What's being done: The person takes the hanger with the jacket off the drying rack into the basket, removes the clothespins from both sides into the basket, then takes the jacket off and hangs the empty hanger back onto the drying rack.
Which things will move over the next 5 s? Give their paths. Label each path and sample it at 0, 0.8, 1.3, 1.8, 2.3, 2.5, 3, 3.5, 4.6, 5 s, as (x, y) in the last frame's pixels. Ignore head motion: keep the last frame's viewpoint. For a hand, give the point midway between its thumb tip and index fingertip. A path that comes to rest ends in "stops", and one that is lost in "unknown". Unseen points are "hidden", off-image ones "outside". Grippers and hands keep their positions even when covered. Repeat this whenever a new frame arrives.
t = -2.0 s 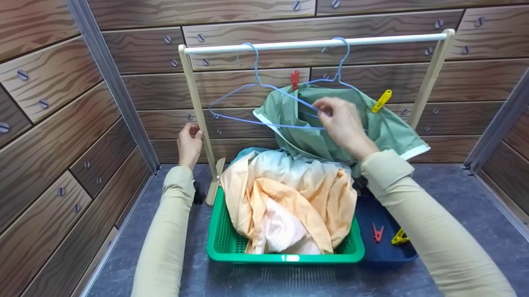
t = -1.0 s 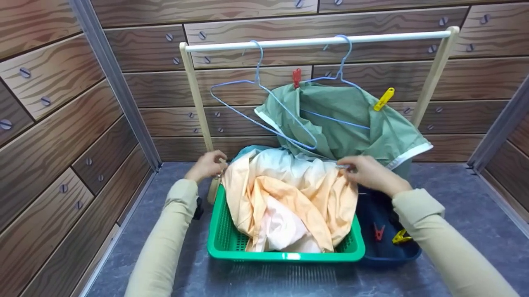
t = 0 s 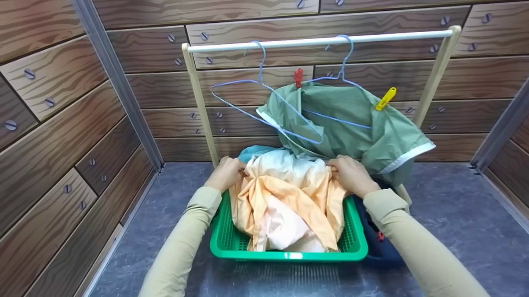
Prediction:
left hand: (252, 177) (249, 165) (275, 193) (274, 231) (275, 179) (270, 160) (268, 168) (271, 172) (263, 175) (264, 164)
right hand: (335, 174) (332, 159) (315, 187) (317, 233) (317, 237) (315, 239) (319, 206) (312, 177) (318, 174) (313, 161)

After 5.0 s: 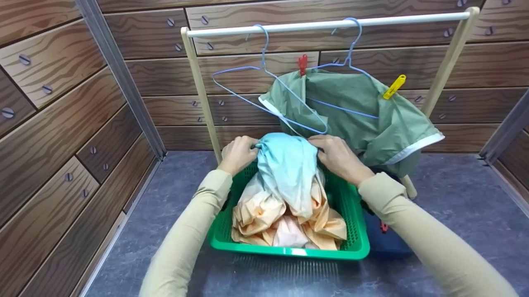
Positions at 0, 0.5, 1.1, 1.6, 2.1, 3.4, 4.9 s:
peach and turquoise garment: (288, 191) (287, 194) (286, 201) (284, 200) (289, 201) (289, 213) (290, 229)
left hand: (266, 154) (260, 148) (261, 144) (261, 137) (271, 143) (258, 180) (284, 206)
right hand: (316, 151) (325, 160) (325, 167) (321, 170) (335, 170) (337, 191) (319, 200)

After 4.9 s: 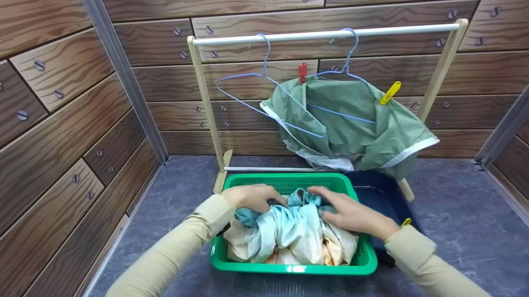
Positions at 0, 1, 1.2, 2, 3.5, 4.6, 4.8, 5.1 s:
blue wire hanger: (345, 76) (345, 76) (345, 76) (345, 76) (345, 76) (345, 77) (343, 77) (355, 63)
peach and turquoise garment: (291, 229) (292, 210) stops
green plastic basket: (293, 226) (290, 220) (291, 213) stops
green jacket with white trim: (349, 122) (349, 122) (349, 122) (349, 122) (349, 122) (345, 124) (344, 123) (352, 112)
yellow clothespin: (390, 92) (390, 92) (390, 92) (390, 92) (390, 92) (390, 92) (391, 91) (406, 78)
red clothespin: (303, 73) (303, 73) (303, 73) (303, 73) (303, 73) (303, 73) (302, 76) (310, 62)
left hand: (285, 208) (238, 190) (239, 185) (238, 182) (219, 125) stops
right hand: (319, 202) (357, 200) (356, 194) (356, 191) (390, 133) (398, 114) (400, 109) (414, 99)

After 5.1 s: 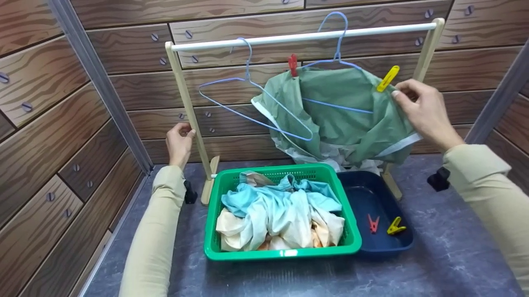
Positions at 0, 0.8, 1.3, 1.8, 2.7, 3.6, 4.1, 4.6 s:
blue wire hanger: (337, 64) (361, 76) (362, 93) (374, 106) (379, 177) (284, 162) (266, 134) (264, 113)
green jacket with white trim: (337, 113) (355, 121) (361, 132) (366, 143) (363, 168) (295, 164) (286, 157) (281, 146)
yellow clothespin: (388, 78) (419, 84) (420, 102) (427, 116) (432, 180) (340, 161) (326, 135) (331, 115)
red clothespin: (293, 65) (307, 78) (305, 94) (318, 107) (330, 171) (234, 164) (218, 142) (211, 127)
left hand: (204, 134) (263, 97) (306, 113) (315, 125) (319, 177) (237, 173) (222, 157) (217, 144)
right hand: (397, 98) (426, 103) (427, 120) (435, 136) (435, 190) (369, 174) (359, 155) (366, 139)

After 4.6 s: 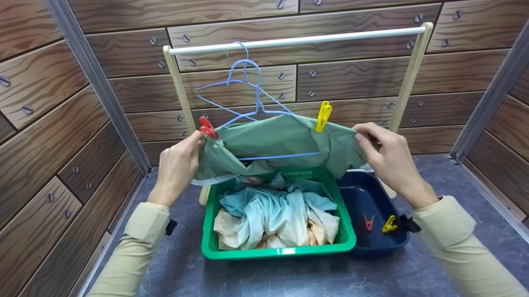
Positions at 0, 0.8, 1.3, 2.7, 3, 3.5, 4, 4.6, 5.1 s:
blue wire hanger: (260, 115) (276, 145) (279, 157) (277, 174) (279, 174) (287, 175) (279, 170) (275, 166) (275, 166)
green jacket with white trim: (277, 146) (287, 171) (288, 178) (282, 183) (280, 184) (283, 184) (291, 184) stops
yellow clothespin: (324, 116) (336, 150) (338, 163) (335, 180) (336, 185) (346, 186) (380, 179) (393, 193) hidden
red clothespin: (207, 128) (222, 155) (224, 164) (222, 176) stops
left hand: (214, 145) (218, 175) (221, 184) (220, 195) (221, 192) (224, 192) (219, 190) stops
right hand: (359, 139) (368, 170) (368, 182) (343, 178) (345, 184) (360, 183) (389, 183) (397, 193) (391, 194)

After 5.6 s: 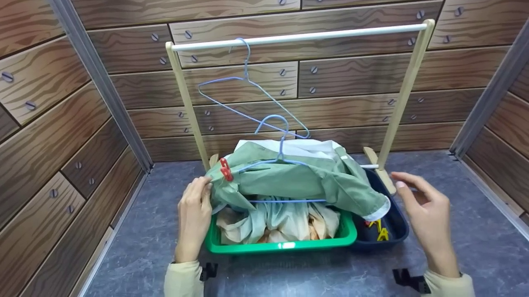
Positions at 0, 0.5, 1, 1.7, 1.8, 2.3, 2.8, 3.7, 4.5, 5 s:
green jacket with white trim: (294, 179) (294, 178) (301, 174) (305, 178) (305, 178) (306, 178) (307, 178) (295, 181) stops
red clothespin: (226, 170) (226, 170) (226, 170) (229, 169) (229, 168) (231, 169) (229, 167) (382, 172) (381, 188) hidden
right hand: (398, 182) (307, 209) (257, 196) (232, 172) (233, 174) (236, 176) (236, 172) (389, 177) (386, 187) (374, 178)

